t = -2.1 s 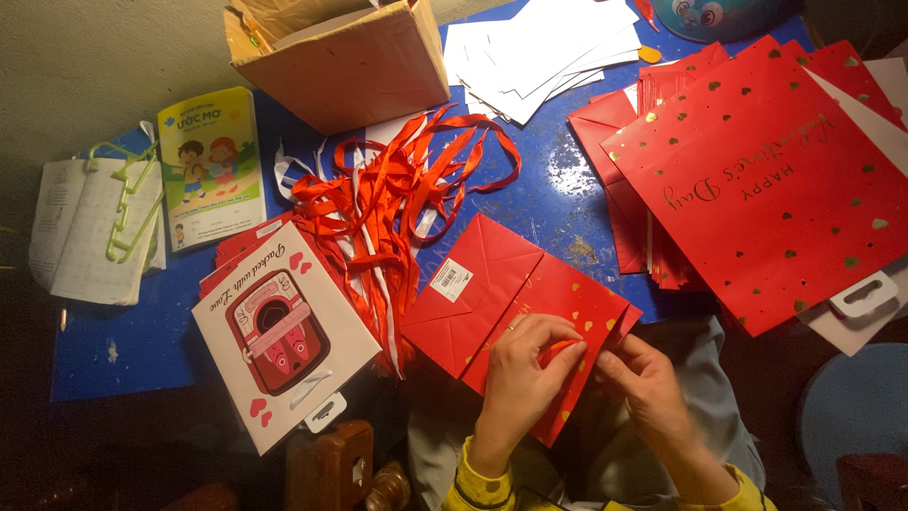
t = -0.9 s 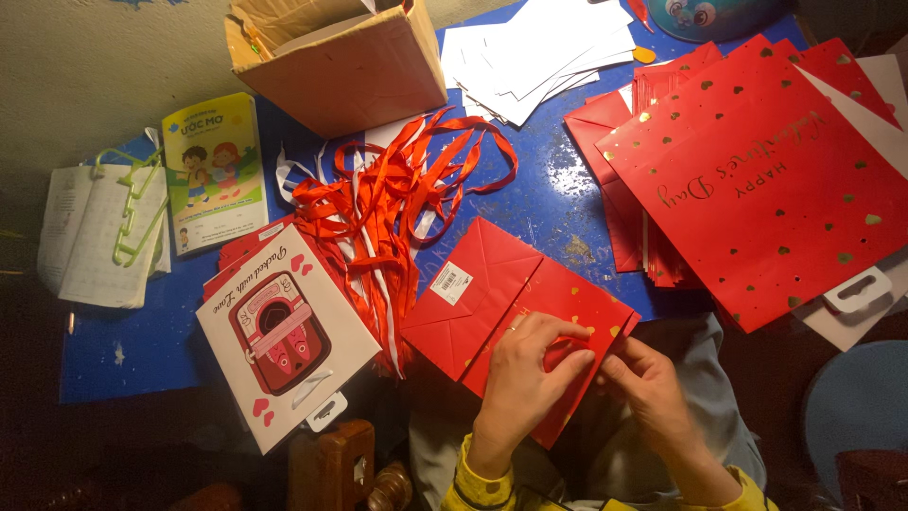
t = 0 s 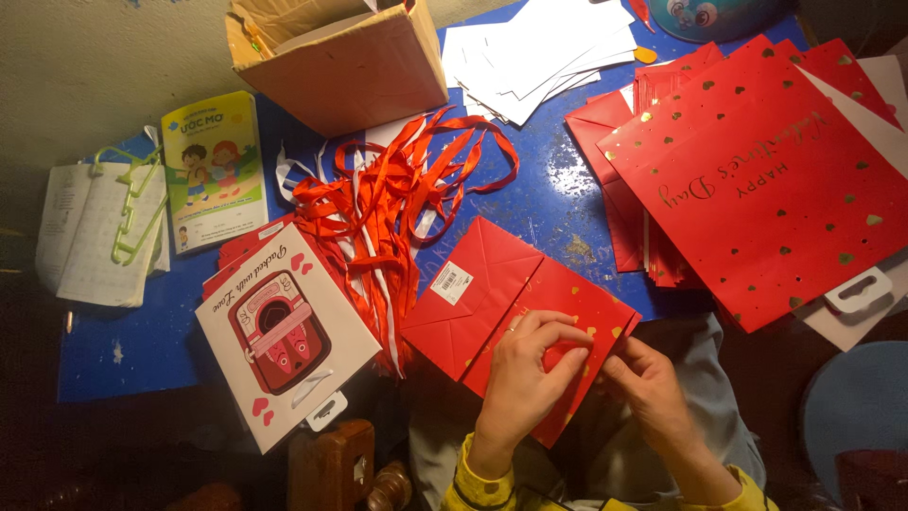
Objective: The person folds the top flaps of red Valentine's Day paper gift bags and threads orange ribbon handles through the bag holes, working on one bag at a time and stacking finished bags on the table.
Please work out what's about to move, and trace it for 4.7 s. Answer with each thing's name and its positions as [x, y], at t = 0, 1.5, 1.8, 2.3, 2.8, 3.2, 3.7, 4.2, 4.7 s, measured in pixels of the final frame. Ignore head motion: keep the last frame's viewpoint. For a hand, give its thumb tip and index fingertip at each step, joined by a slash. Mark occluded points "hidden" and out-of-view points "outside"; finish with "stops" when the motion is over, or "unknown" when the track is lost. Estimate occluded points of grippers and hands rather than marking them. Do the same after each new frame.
left hand: [585, 350]/[587, 335] [584, 352]/[573, 333] [578, 338]/[566, 329] [573, 331]/[567, 325] [572, 332]/[567, 327] [575, 341]/[570, 337] [588, 352]/[585, 337] [573, 339]/[567, 334] [586, 349]/[585, 334]

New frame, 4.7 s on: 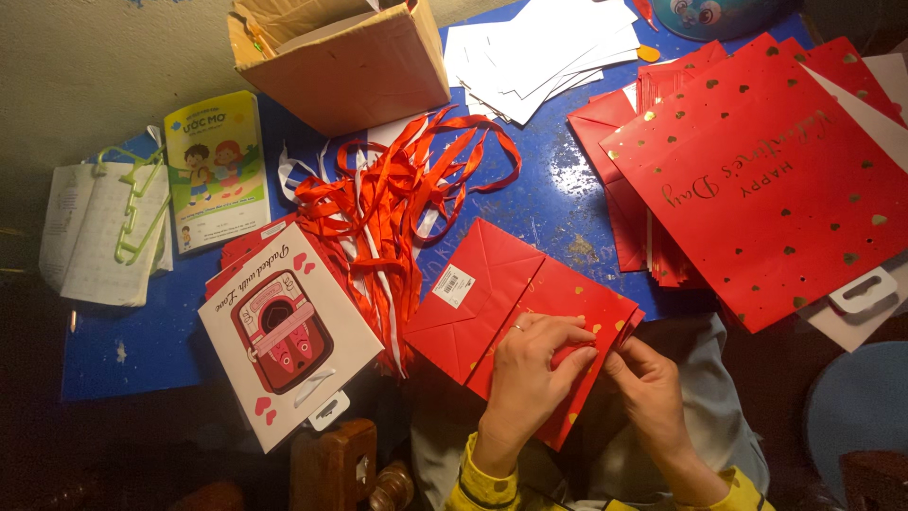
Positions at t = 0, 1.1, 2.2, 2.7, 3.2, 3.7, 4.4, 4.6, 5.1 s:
single orange-red ribbon handle: [565, 352] [544, 355] [478, 309] [478, 312] [470, 396] [456, 400] [543, 357] stops
left hand: [589, 348]/[588, 334] [557, 382]/[557, 370] [580, 379]/[576, 351] [578, 364]/[571, 353] stops
right hand: [604, 351]/[591, 335] [605, 352]/[596, 358] [613, 318]/[599, 302] [602, 370]/[591, 351] [599, 364]/[591, 343] [602, 369]/[591, 358] [601, 369]/[596, 360] [606, 368]/[608, 362] [621, 371]/[623, 366]

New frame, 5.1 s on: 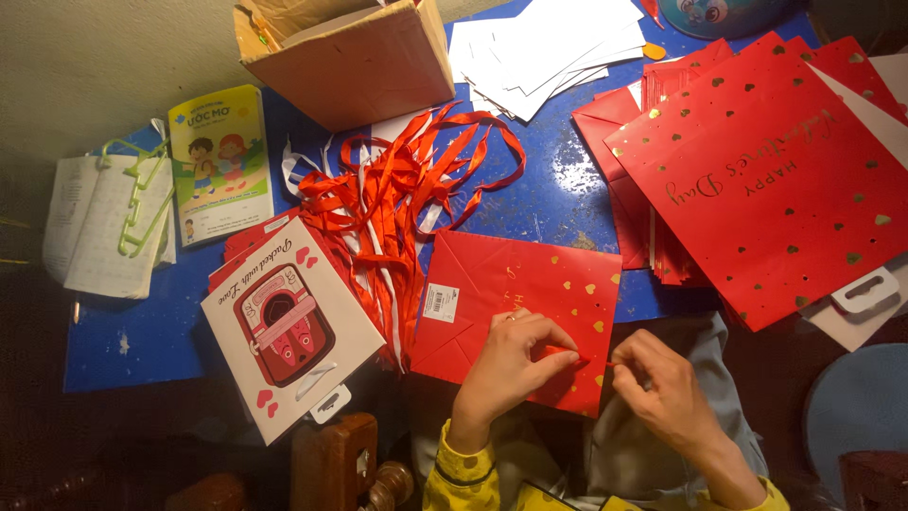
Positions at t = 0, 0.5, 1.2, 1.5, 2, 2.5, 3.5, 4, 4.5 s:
single orange-red ribbon handle: [546, 352] [548, 353] [553, 357] [556, 360] [565, 372] [567, 373] [580, 379] stops
left hand: [575, 358]/[569, 352] [573, 359]/[565, 351] [579, 361]/[570, 357] [580, 364]/[572, 357] [601, 386]/[567, 356] [591, 378]/[567, 373] [585, 371]/[566, 362] stops
right hand: [621, 369]/[623, 365] [610, 367]/[609, 347] [609, 373]/[603, 354] [600, 386]/[597, 358] [595, 387]/[597, 371] [597, 382]/[596, 371] [596, 375]/[599, 364] [588, 375]/[588, 363] [588, 377]/[590, 362]

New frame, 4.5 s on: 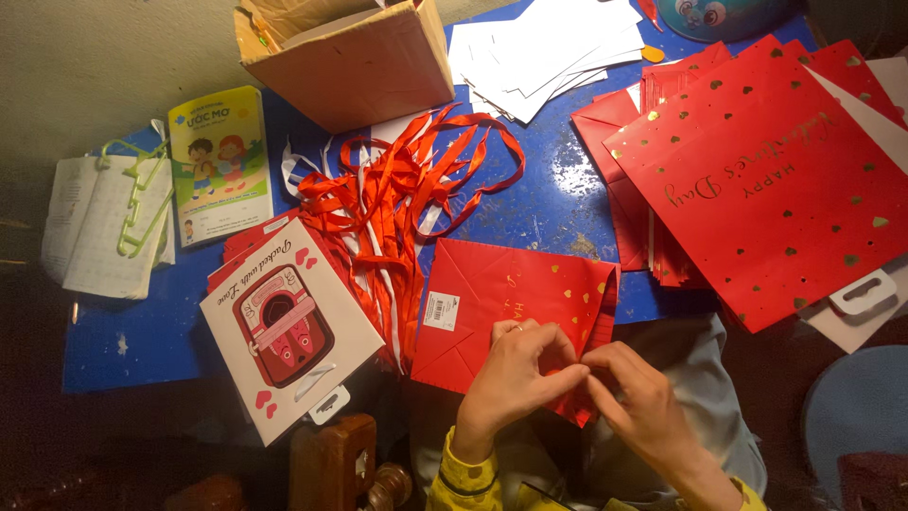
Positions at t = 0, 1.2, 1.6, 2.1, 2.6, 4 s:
right hand: [587, 378]/[590, 363] [597, 372]/[596, 355] [601, 375]/[602, 370] [601, 382]/[593, 361] [610, 365]/[609, 362] [600, 378]/[592, 365]

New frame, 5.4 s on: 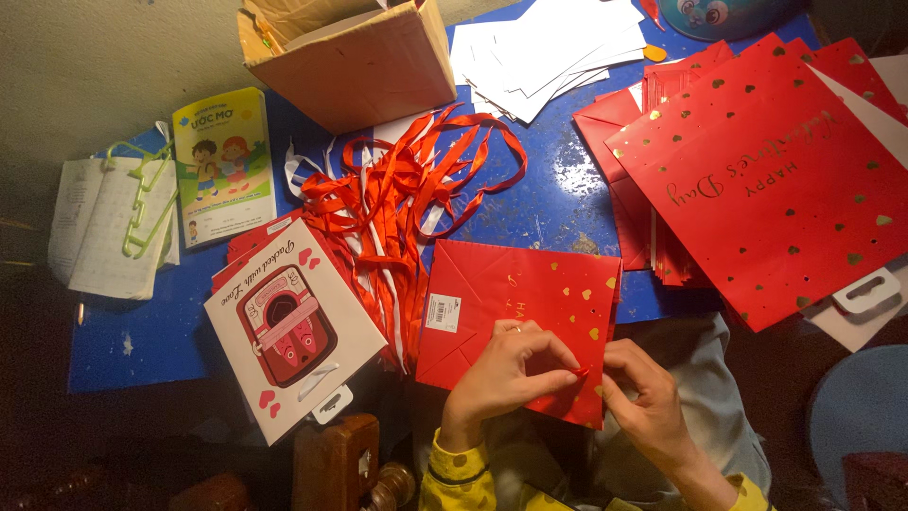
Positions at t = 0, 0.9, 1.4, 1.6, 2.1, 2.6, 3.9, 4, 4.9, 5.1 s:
small red Valentine's gift bag with gold hearts: [519, 332] [519, 330] [519, 330] [519, 330] [518, 330] [519, 328] [585, 320] [602, 307] [531, 324] [531, 324]
single orange-red ribbon handle: [583, 372] [585, 373] hidden hidden hidden hidden hidden [653, 389] [647, 369] [634, 369]
left hand: [573, 382]/[571, 371] [577, 371]/[566, 363] [583, 367]/[569, 360] [584, 367]/[570, 360] [583, 368]/[571, 363] [588, 368]/[581, 347] [540, 366]/[534, 358] [541, 376]/[531, 373] [598, 352]/[582, 310] [584, 327]/[581, 306]
right hand: [597, 380]/[592, 362] [597, 377]/[590, 364] [603, 376]/[594, 360] [603, 372]/[595, 359] [597, 374]/[592, 357] [601, 365]/[593, 355] [690, 377]/[692, 363] [703, 373]/[708, 370] [663, 341]/[643, 330] [657, 336]/[641, 324]

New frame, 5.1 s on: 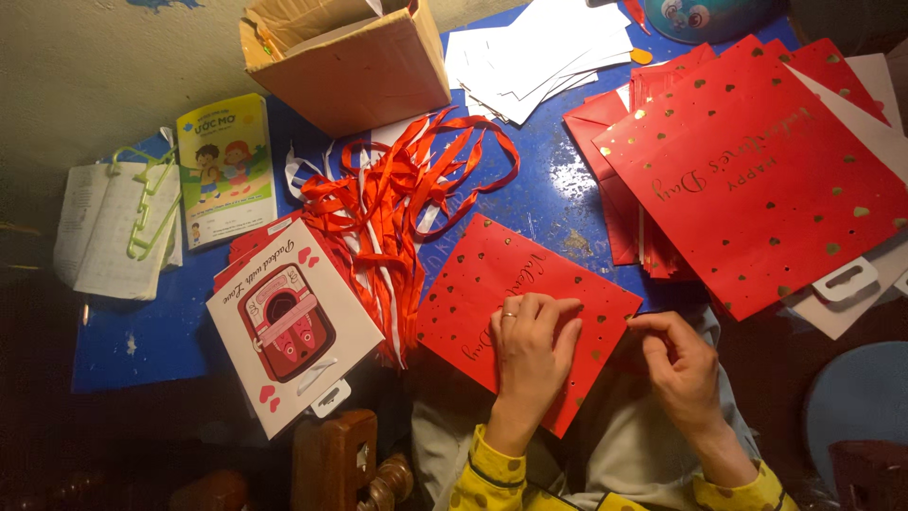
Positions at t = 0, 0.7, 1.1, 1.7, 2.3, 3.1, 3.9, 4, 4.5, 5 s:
small red Valentine's gift bag with gold hearts: [528, 322] [527, 313] [510, 303] [516, 307] [741, 200] [729, 181] stops
single orange-red ribbon handle: [628, 365] [580, 363] [553, 363] [603, 401] [696, 364] [677, 394] [466, 239] [470, 218] hidden hidden
pile of orange-red and white ribbons: [389, 212] [389, 212] [389, 212] [389, 212] [389, 212] [389, 212] [389, 212] [389, 212] [388, 191] [374, 190]
left hand: [578, 323]/[575, 303] [601, 361]/[591, 317] [568, 360]/[564, 336] [588, 375]/[587, 339] [630, 372]/[637, 339] [707, 415]/[705, 361] [445, 338]/[425, 313] [438, 345]/[427, 327] [474, 356]/[468, 346] [489, 375]/[485, 366]
right hand: [651, 333]/[635, 321] [638, 333]/[645, 310] [587, 361]/[581, 326] [593, 343]/[581, 332] [814, 323]/[809, 316] [718, 354]/[702, 345] [501, 109]/[490, 93] [490, 160]/[493, 119] [395, 216]/[379, 155] [395, 355]/[351, 309]

